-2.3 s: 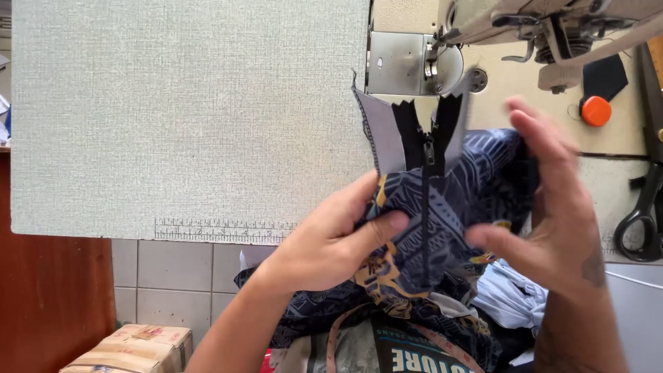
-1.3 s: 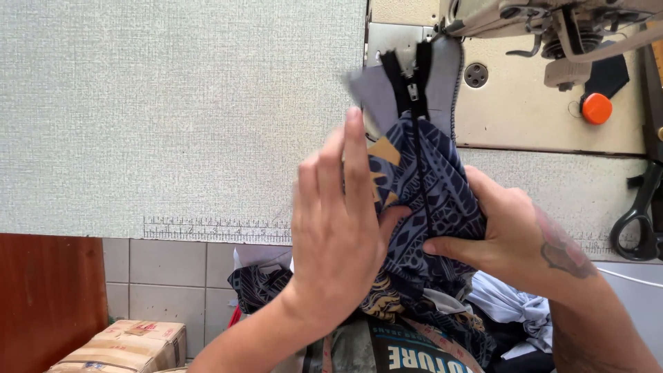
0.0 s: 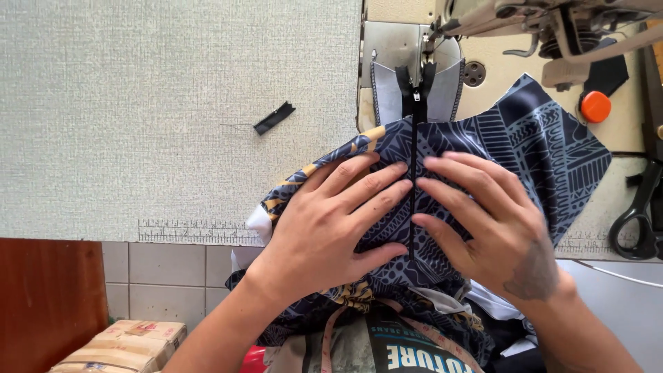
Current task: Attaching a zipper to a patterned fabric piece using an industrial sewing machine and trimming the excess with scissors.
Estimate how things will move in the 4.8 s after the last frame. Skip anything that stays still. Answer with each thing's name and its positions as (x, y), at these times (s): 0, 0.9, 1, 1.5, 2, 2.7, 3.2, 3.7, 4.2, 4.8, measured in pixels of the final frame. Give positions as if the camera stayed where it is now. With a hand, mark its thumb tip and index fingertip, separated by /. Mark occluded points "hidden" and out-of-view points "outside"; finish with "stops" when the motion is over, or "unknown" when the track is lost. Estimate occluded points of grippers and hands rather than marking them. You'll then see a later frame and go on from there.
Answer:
navy and gold patterned garment with black zipper: (425, 207) (426, 208) (426, 210) (420, 222) (416, 216) (409, 203) (419, 175) (429, 163) (428, 171) (427, 175)
left hand: (409, 244)/(410, 182) (412, 211)/(406, 159) (410, 213)/(403, 164) (402, 177)/(413, 138) (437, 95)/(429, 108) outside (422, 133)/(420, 94) (437, 104)/(432, 56) (438, 123)/(430, 78) (431, 132)/(412, 101)
right hand: (415, 216)/(420, 181) (410, 218)/(418, 159) (410, 219)/(419, 162) (396, 235)/(405, 169) (393, 238)/(402, 175) (396, 227)/(403, 162) (416, 182)/(424, 109) (437, 149)/(444, 79) (430, 166)/(438, 105) (433, 172)/(437, 105)

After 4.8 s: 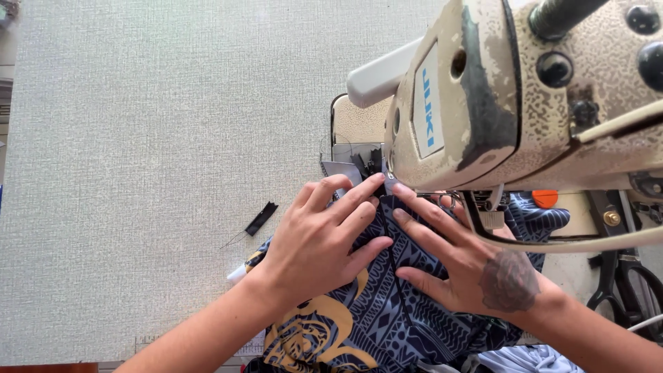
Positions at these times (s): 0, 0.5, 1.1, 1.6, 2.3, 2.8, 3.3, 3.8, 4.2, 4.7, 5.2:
navy and gold patterned garment with black zipper: (392, 278) (391, 269) (390, 260) (391, 260) (391, 259) (390, 257) (390, 255) (393, 270) stops
left hand: (390, 240)/(371, 213) (393, 223)/(383, 184) (389, 214)/(379, 173) (389, 214)/(379, 175) (389, 212)/(382, 171) (390, 211)/(382, 171) (391, 206)/(382, 168) (393, 264)/(394, 224) (387, 270)/(393, 237) (374, 286)/(400, 247) (369, 285)/(390, 244)
right hand: (398, 270)/(393, 212) (400, 260)/(397, 200) (395, 249)/(398, 189) (394, 248)/(399, 188) (396, 248)/(398, 188) (396, 249)/(399, 186) (395, 242)/(403, 184) (403, 251)/(398, 225) (412, 253)/(397, 237) (398, 267)/(398, 222) (399, 268)/(402, 234)

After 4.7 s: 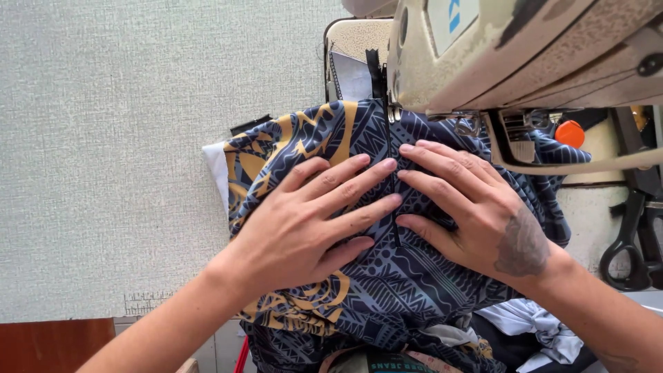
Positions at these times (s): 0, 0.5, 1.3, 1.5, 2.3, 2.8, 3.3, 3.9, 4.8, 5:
navy and gold patterned garment with black zipper: (392, 223) (390, 221) (384, 197) (383, 188) (382, 208) (366, 211) (366, 220) (372, 215) (376, 204) (377, 202)
left hand: (372, 240)/(402, 197) (367, 239)/(391, 194) (363, 202)/(388, 157) (362, 188)/(387, 142) (365, 222)/(398, 205) (379, 245)/(400, 206) (391, 229)/(390, 202) (387, 224)/(396, 212) (364, 249)/(393, 209) (365, 254)/(392, 211)
right hand: (399, 219)/(400, 168) (401, 220)/(405, 183) (402, 187)/(400, 146) (399, 171)/(400, 128) (619, 216)/(583, 217) (398, 215)/(412, 229) (398, 210)/(406, 178) (404, 193)/(408, 178) (416, 221)/(402, 206) (413, 222)/(406, 208)

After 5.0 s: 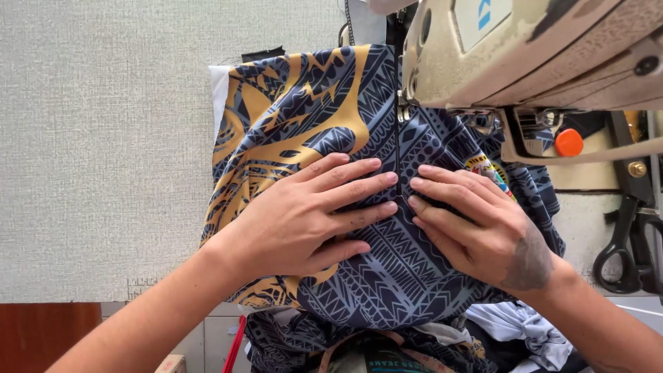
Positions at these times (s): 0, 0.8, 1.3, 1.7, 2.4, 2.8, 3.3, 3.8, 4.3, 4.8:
navy and gold patterned garment with black zipper: (383, 199) (389, 195) (385, 193) (386, 193) (383, 180) (383, 182) (390, 183) (385, 186) stops
left hand: (370, 249)/(398, 208) (398, 189)/(412, 165) (393, 192)/(397, 172) (393, 188)/(398, 168) (392, 159)/(397, 140) (394, 169)/(401, 157) (405, 160)/(398, 162) (407, 166)/(400, 167) (381, 209)/(404, 173) (374, 212)/(399, 171)
right hand: (418, 220)/(411, 206) (411, 196)/(410, 165) (410, 201)/(411, 182) (410, 197)/(411, 178) (414, 176)/(409, 152) (432, 176)/(410, 159) (419, 177)/(412, 159) (436, 180)/(414, 168) (417, 197)/(407, 166) (422, 202)/(410, 170)

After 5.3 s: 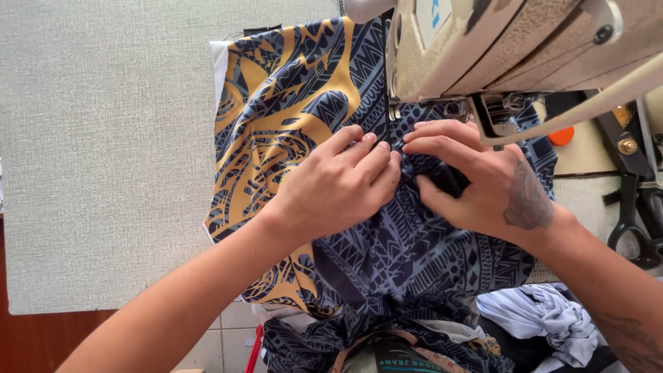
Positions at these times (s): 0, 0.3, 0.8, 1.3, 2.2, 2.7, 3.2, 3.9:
left hand: (394, 165)/(393, 156) (396, 148)/(390, 156) (393, 149)/(395, 146) (399, 152)/(390, 157) (371, 207)/(390, 163) (370, 216)/(386, 169) (367, 214)/(386, 169) (365, 199)/(384, 155)
right hand: (419, 175)/(406, 151) (418, 152)/(408, 150) (425, 140)/(397, 146) (432, 146)/(404, 156) (410, 183)/(403, 162) (414, 191)/(402, 171) (412, 192)/(401, 169) (414, 179)/(398, 152)

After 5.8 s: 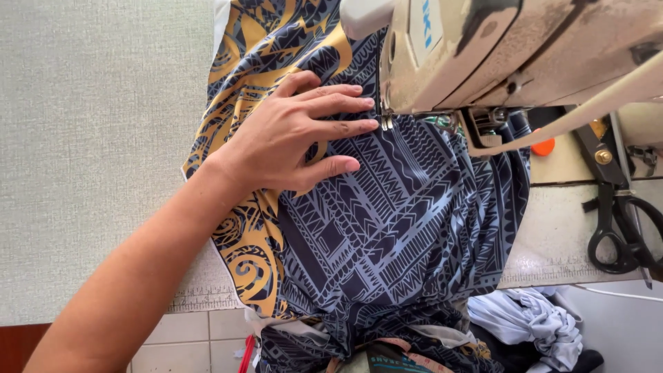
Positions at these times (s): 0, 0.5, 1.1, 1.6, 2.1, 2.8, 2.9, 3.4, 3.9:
navy and gold patterned garment with black zipper: (365, 171) (362, 174) (409, 189) (412, 177) (410, 175) (411, 177) (412, 176) (412, 177) (407, 174)
left hand: (360, 166)/(378, 129) (349, 42)/(329, 40) (344, 139)/(322, 148) (373, 130)/(376, 68) (371, 129)/(375, 67) (385, 136)/(384, 70) (385, 137)/(382, 73) (385, 143)/(379, 76) (359, 182)/(380, 132)

